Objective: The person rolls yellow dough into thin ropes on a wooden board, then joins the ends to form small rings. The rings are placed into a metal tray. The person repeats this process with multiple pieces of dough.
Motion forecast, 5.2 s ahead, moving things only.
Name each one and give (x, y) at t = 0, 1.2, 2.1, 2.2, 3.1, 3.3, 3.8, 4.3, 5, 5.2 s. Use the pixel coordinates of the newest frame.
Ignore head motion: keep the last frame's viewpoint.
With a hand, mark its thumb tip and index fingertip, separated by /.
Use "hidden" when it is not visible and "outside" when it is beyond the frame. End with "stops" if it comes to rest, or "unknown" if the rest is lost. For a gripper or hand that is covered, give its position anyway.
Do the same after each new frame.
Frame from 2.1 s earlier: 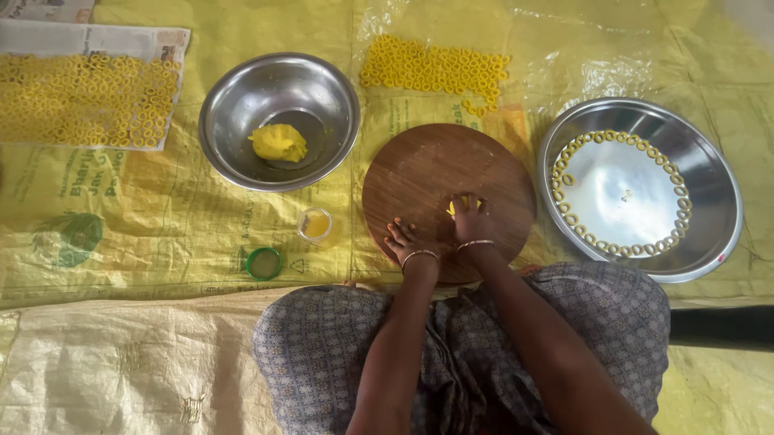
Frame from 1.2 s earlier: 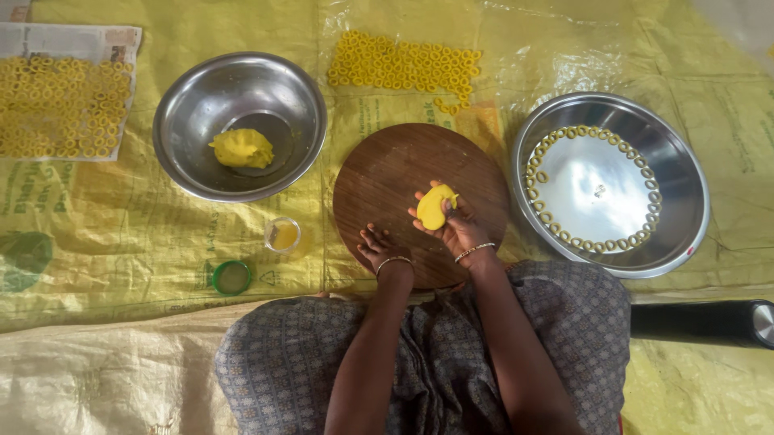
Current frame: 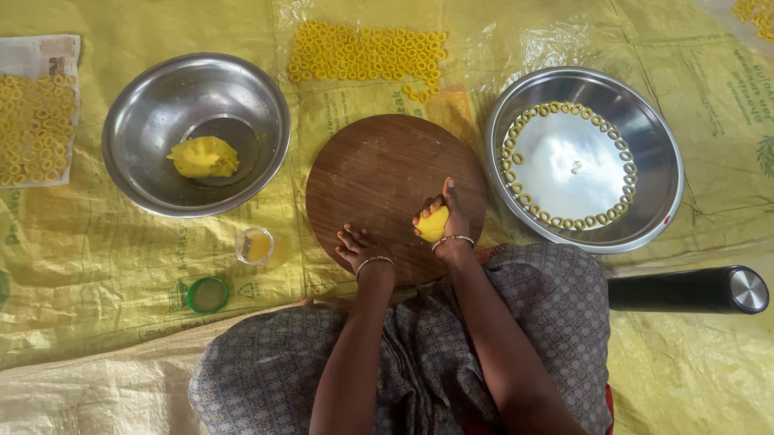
small piece of yellow dough: (433, 222) (389, 185) (390, 202) stops
left hand: (390, 257)/(359, 229) (402, 246)/(363, 227) unknown
right hand: (456, 180)/(439, 210) (377, 182)/(376, 157) (301, 249)/(280, 236) (275, 263)/(265, 253) (270, 275)/(286, 253) (276, 271)/(288, 256) (279, 239)/(254, 239) (285, 242)/(255, 233) (401, 210)/(386, 196) (405, 210)/(389, 199)

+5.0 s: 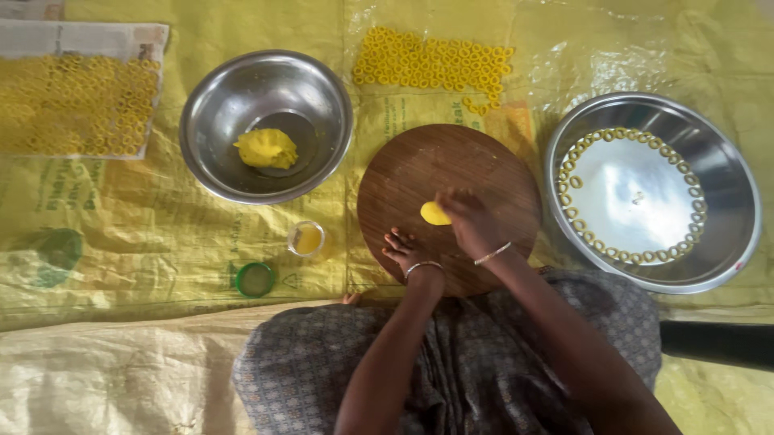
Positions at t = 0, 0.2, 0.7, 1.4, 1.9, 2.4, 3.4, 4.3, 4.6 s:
small piece of yellow dough: (443, 214) (442, 211) (436, 192) (441, 205) (444, 195) (447, 203) (447, 216) (450, 222) (450, 196)
right hand: (452, 221)/(438, 205) (454, 221)/(439, 208) (411, 188)/(423, 185) (422, 207)/(427, 177) (427, 212)/(427, 181) (419, 211)/(423, 177) (446, 217)/(448, 216) (423, 249)/(416, 218) (413, 192)/(413, 161)

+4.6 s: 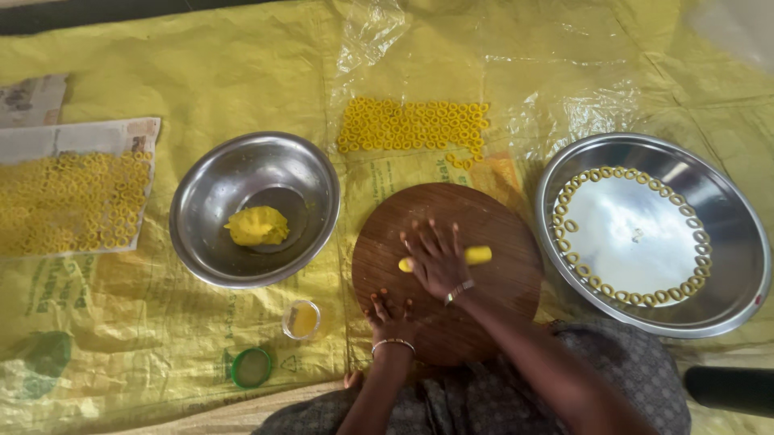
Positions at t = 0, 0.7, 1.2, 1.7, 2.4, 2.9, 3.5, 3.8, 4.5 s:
small piece of yellow dough: (445, 259) (447, 294) (443, 237) (449, 293) (443, 241) (451, 284) (443, 242) (454, 280) (446, 229)
left hand: (410, 334)/(408, 296) (420, 327)/(406, 297) (416, 322)/(408, 298) (402, 334)/(406, 295) (410, 320)/(407, 296) (420, 321)/(406, 295) (429, 320)/(406, 300) (408, 334)/(406, 295) (426, 321)/(408, 298)
right hand: (407, 259)/(403, 227) (455, 313)/(456, 278) (440, 207)/(446, 182) (468, 320)/(469, 288) (440, 226)/(444, 197) (457, 314)/(453, 277) (419, 225)/(427, 197) (446, 308)/(443, 272) (405, 220)/(403, 194)

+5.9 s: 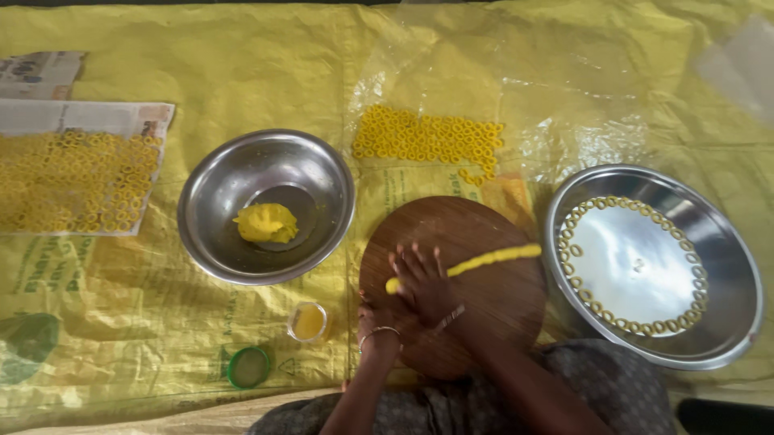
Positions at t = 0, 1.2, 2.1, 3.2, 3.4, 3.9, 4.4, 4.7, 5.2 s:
small piece of yellow dough: (463, 267) (462, 273) (481, 282) (452, 240) (450, 244) (462, 290) (447, 252) (465, 293) (444, 251)
left hand: (396, 341)/(377, 309) (397, 340)/(365, 302) (399, 342)/(372, 311) (394, 344)/(377, 334) (396, 346)/(378, 324) (399, 336)/(370, 310) (399, 343)/(378, 318) (398, 345)/(368, 305) (393, 335)/(377, 311)
right hand: (399, 285)/(395, 256) (406, 325)/(397, 304) (503, 296)/(504, 263) (449, 218)/(449, 194) (449, 234)/(454, 207) (444, 319)/(432, 287) (407, 237)/(411, 210) (445, 326)/(441, 290) (379, 251)/(377, 231)

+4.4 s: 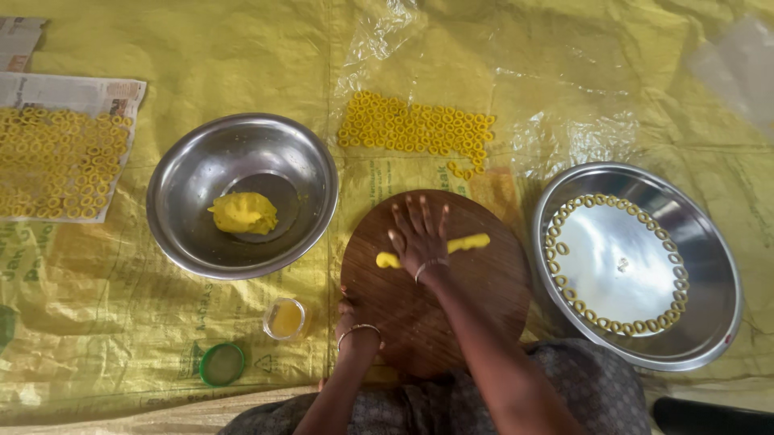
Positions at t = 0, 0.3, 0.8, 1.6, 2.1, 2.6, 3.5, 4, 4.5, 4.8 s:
small piece of yellow dough: (433, 250) (450, 293) (430, 248) (440, 297) (431, 265) (451, 297) (446, 301) (447, 246) (440, 283) (442, 280)
left hand: (381, 341)/(361, 315) (381, 343)/(350, 302) (375, 334)/(360, 308) (376, 337)/(356, 305) (380, 347)/(356, 309) (378, 345)/(355, 316) (378, 344)/(346, 298) (378, 348)/(354, 313) (378, 343)/(343, 293) (379, 345)/(341, 292)
right hand: (392, 234)/(396, 205) (428, 327)/(425, 290) (362, 247)/(361, 226) (383, 336)/(373, 301) (362, 275)/(365, 242) (433, 337)/(430, 301) (448, 335)/(451, 298) (458, 211)/(466, 187) (448, 309)/(459, 275) (470, 305)/(492, 279)

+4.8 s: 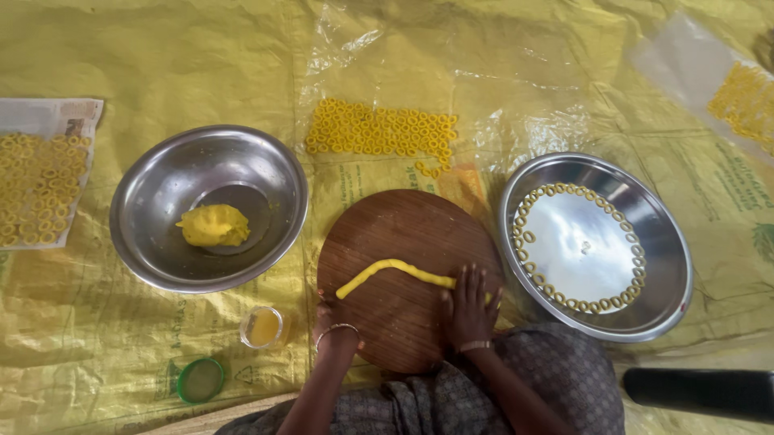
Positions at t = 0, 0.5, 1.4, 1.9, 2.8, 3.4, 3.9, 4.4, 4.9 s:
small piece of yellow dough: (417, 273) (415, 245) (418, 230) (419, 240) (420, 241) (422, 252) (412, 251) (420, 256) (424, 257)
left hand: (361, 342)/(319, 294) (358, 344)/(330, 306) (360, 346)/(335, 312) stops
right hand: (445, 295)/(464, 268) (448, 230)/(469, 208) (448, 224)/(457, 194) (423, 307)/(445, 276) (445, 233)/(461, 214) (464, 308)/(466, 286) (445, 283)/(437, 272) (351, 287)/(336, 257) (345, 255)/(342, 249)

